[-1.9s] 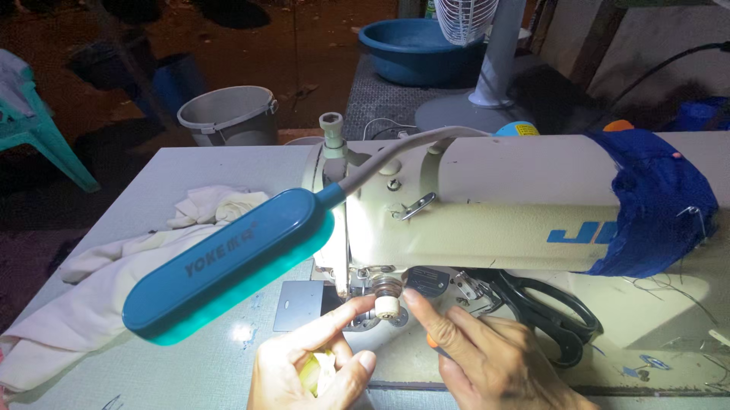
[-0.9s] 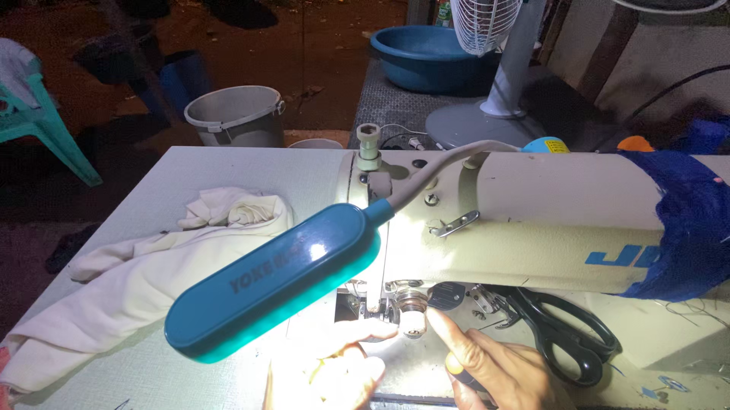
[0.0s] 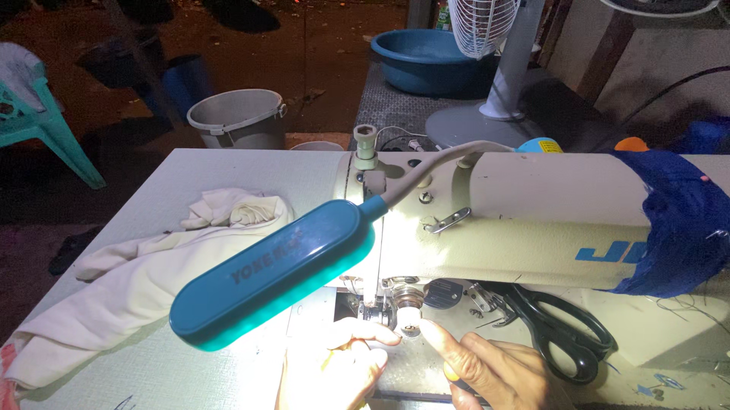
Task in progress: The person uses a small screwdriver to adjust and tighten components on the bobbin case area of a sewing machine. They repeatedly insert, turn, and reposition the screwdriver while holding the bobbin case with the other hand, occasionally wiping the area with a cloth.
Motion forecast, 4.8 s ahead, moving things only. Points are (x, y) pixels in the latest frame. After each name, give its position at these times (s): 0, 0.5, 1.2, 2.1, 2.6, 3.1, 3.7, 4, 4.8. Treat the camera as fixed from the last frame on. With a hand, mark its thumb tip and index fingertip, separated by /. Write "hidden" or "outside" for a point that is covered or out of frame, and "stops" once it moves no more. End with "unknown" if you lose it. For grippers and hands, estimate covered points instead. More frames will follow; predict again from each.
screwdriver with black and orange handle: (452, 374) (457, 372) (458, 371) (462, 369) (486, 352) (511, 377) (463, 312) (463, 312) (460, 324)
small crumpled yellow cloth: (348, 380) (363, 385) (371, 382) (379, 389) (366, 377) (353, 364) (366, 356) (364, 351) (350, 364)
left hand: (379, 361)/(389, 343) (379, 317)/(425, 335) (395, 314)/(413, 337) (397, 310)/(411, 332) (372, 313)/(404, 331) (381, 319)/(366, 301) (388, 310)/(355, 315) (390, 306)/(356, 320) (379, 328)/(349, 318)
right hand: (461, 380)/(437, 326) (468, 381)/(440, 326) (469, 376)/(449, 328) (474, 377)/(455, 324) (481, 364)/(490, 327) outside/(538, 373) (431, 311)/(439, 294) stops

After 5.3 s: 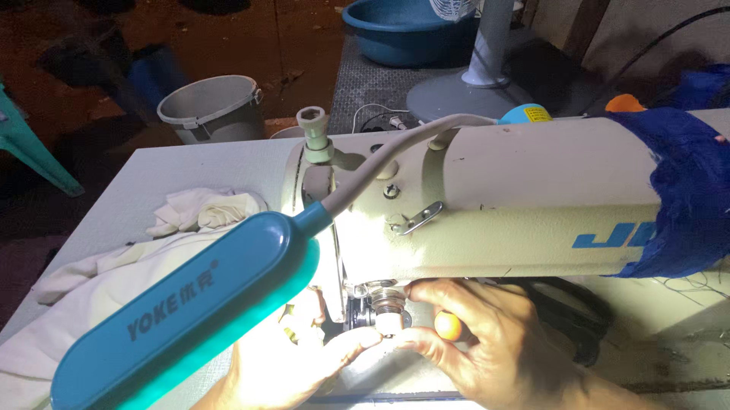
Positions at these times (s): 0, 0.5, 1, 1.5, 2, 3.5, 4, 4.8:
screwdriver with black and orange handle: (448, 326) hidden hidden hidden hidden (414, 371) (421, 353) (466, 370)
small crumpled yellow cloth: (291, 331) (300, 347) (334, 403) (339, 407) (346, 409) outside outside outside
left hand: (362, 351)/(338, 312) (343, 332)/(329, 319) (341, 323)/(338, 322) (344, 320)/(343, 333) (347, 327)/(351, 339) (352, 328)/(361, 339) (351, 326)/(360, 337) (374, 389)/(361, 369)
right hand: (414, 344)/(423, 300) (391, 353)/(409, 323) (393, 355)/(398, 321) (395, 335)/(406, 318) (378, 340)/(402, 320) (384, 349)/(402, 322) (381, 338)/(405, 324) (464, 404)/(464, 354)

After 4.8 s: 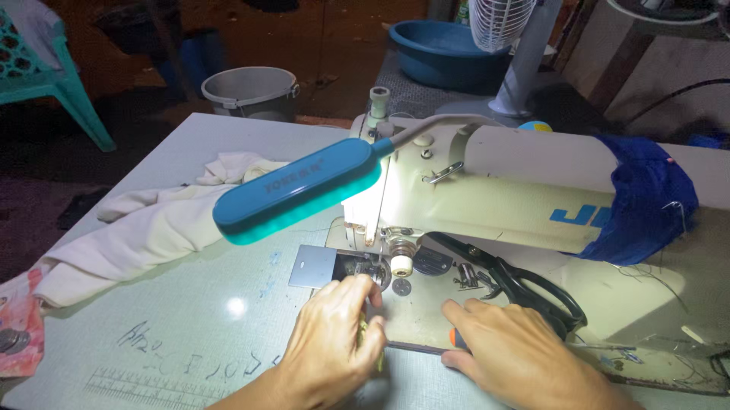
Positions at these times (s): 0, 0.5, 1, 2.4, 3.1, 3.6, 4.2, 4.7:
screwdriver with black and orange handle: (455, 337) (455, 310) (435, 312) (440, 302) (436, 301) (433, 301) stops
small crumpled yellow cloth: (367, 342) hidden hidden (331, 360) stops
left hand: (381, 322)/(373, 307) (415, 296)/(386, 282) (399, 260)/(418, 296) (414, 271)/(397, 305) (419, 271)/(393, 298) (414, 268)/(393, 299) (412, 267)/(394, 298) (415, 273)/(394, 297)
right hand: (449, 363)/(455, 325) (471, 334)/(436, 289) (452, 342)/(428, 313) (459, 326)/(420, 292) (448, 322)/(420, 293) (450, 328)/(421, 294) stops

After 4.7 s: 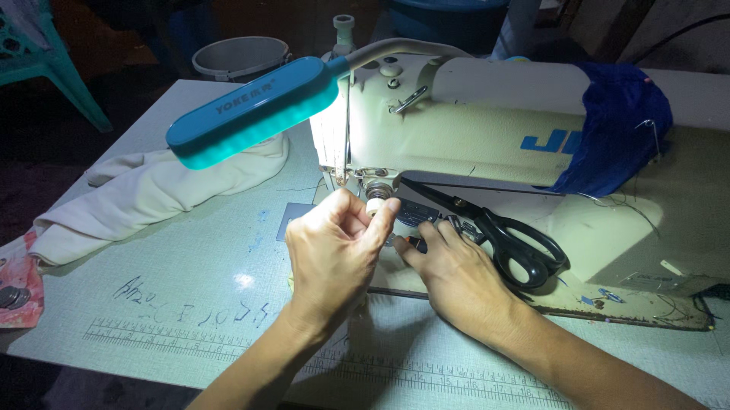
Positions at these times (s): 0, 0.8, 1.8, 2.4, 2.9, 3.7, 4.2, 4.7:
left hand: (389, 205)/(369, 232) (371, 194)/(386, 234) (400, 208)/(367, 228) (360, 197)/(401, 222) (387, 200)/(372, 230) (385, 198)/(375, 242) (403, 216)/(364, 227) (377, 198)/(389, 236)
right hand: (430, 269)/(399, 237) (435, 271)/(404, 241) (416, 262)/(415, 236) (422, 274)/(416, 254) (426, 269)/(402, 241) (423, 269)/(403, 240) (421, 268)/(406, 244) (426, 274)/(412, 252)

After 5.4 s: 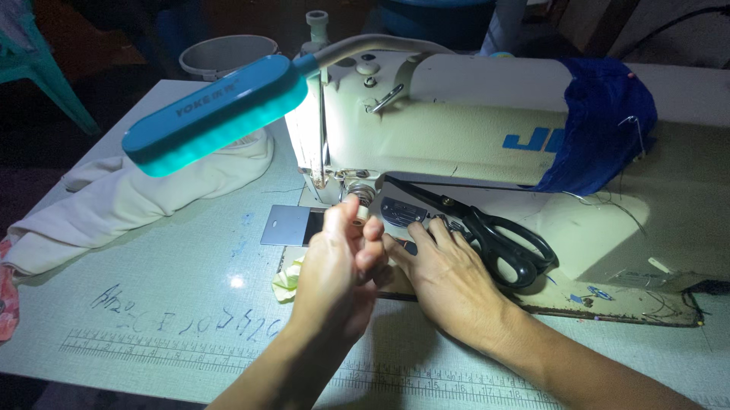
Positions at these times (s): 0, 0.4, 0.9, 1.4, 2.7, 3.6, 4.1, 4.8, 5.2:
screwdriver with black and orange handle: (407, 246) (402, 245) (387, 245) (385, 237) (419, 248) (383, 229) (380, 230) stops
cream tension knob: (359, 214) (346, 263) hidden hidden hidden hidden hidden hidden hidden
conical metal tension spring: (362, 198) (362, 198) (362, 198) (350, 208) (326, 199) (355, 194) stops
thin metal washer: hidden hidden hidden hidden hidden (387, 224) (363, 218) (366, 217) (369, 218)
left hand: (351, 199)/(367, 230) (336, 256)/(359, 272) (344, 235)/(332, 205) (349, 222)/(341, 198) (333, 218)/(323, 189) (359, 214)/(350, 184) (352, 204)/(344, 185) (344, 201)/(339, 195) (347, 204)/(345, 186)
right hand: (417, 270)/(392, 240) (419, 275)/(385, 235) (390, 255)/(386, 234) (401, 240)/(393, 218) (372, 236)/(375, 232) (396, 234)/(401, 229) (377, 226)/(379, 226) stops

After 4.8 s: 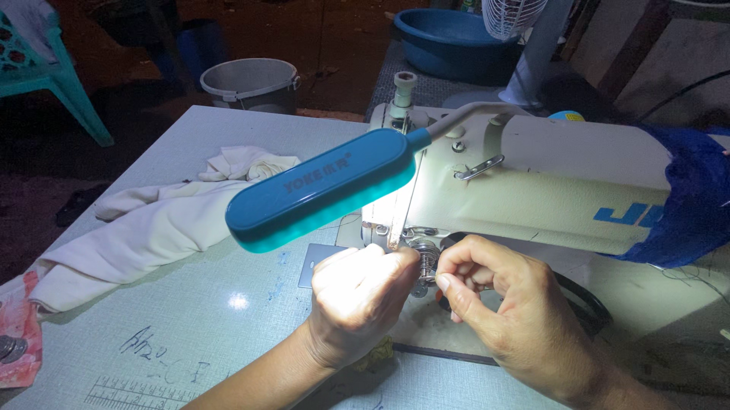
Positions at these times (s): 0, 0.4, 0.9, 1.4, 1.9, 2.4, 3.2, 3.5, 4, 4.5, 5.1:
screwdriver with black and orange handle: (440, 295) (441, 296) (449, 300) (457, 305) (467, 311) (442, 299) hidden hidden (444, 297) hidden hidden
thin metal washer: (430, 279) (433, 280) (430, 274) (425, 276) (418, 274) (423, 275) (430, 274) (429, 274) (427, 264) hidden hidden
left hand: (412, 264)/(413, 261) (415, 267)/(420, 252) (420, 266)/(419, 254) (415, 270)/(418, 253) (414, 283)/(418, 252) (418, 282)/(425, 254) (420, 279)/(425, 251) (420, 278)/(425, 253) (413, 264)/(401, 261) (410, 269)/(396, 268) (369, 268)/(388, 274)
right hand: (439, 287)/(440, 287) (443, 288)/(443, 292) (441, 280)/(439, 281) (434, 284)/(437, 277) (431, 281)/(437, 274) (435, 279)/(439, 271) (442, 275)/(447, 276) (442, 274)/(447, 273) (443, 262)/(459, 263) (445, 286)/(424, 263) (430, 284)/(420, 259)

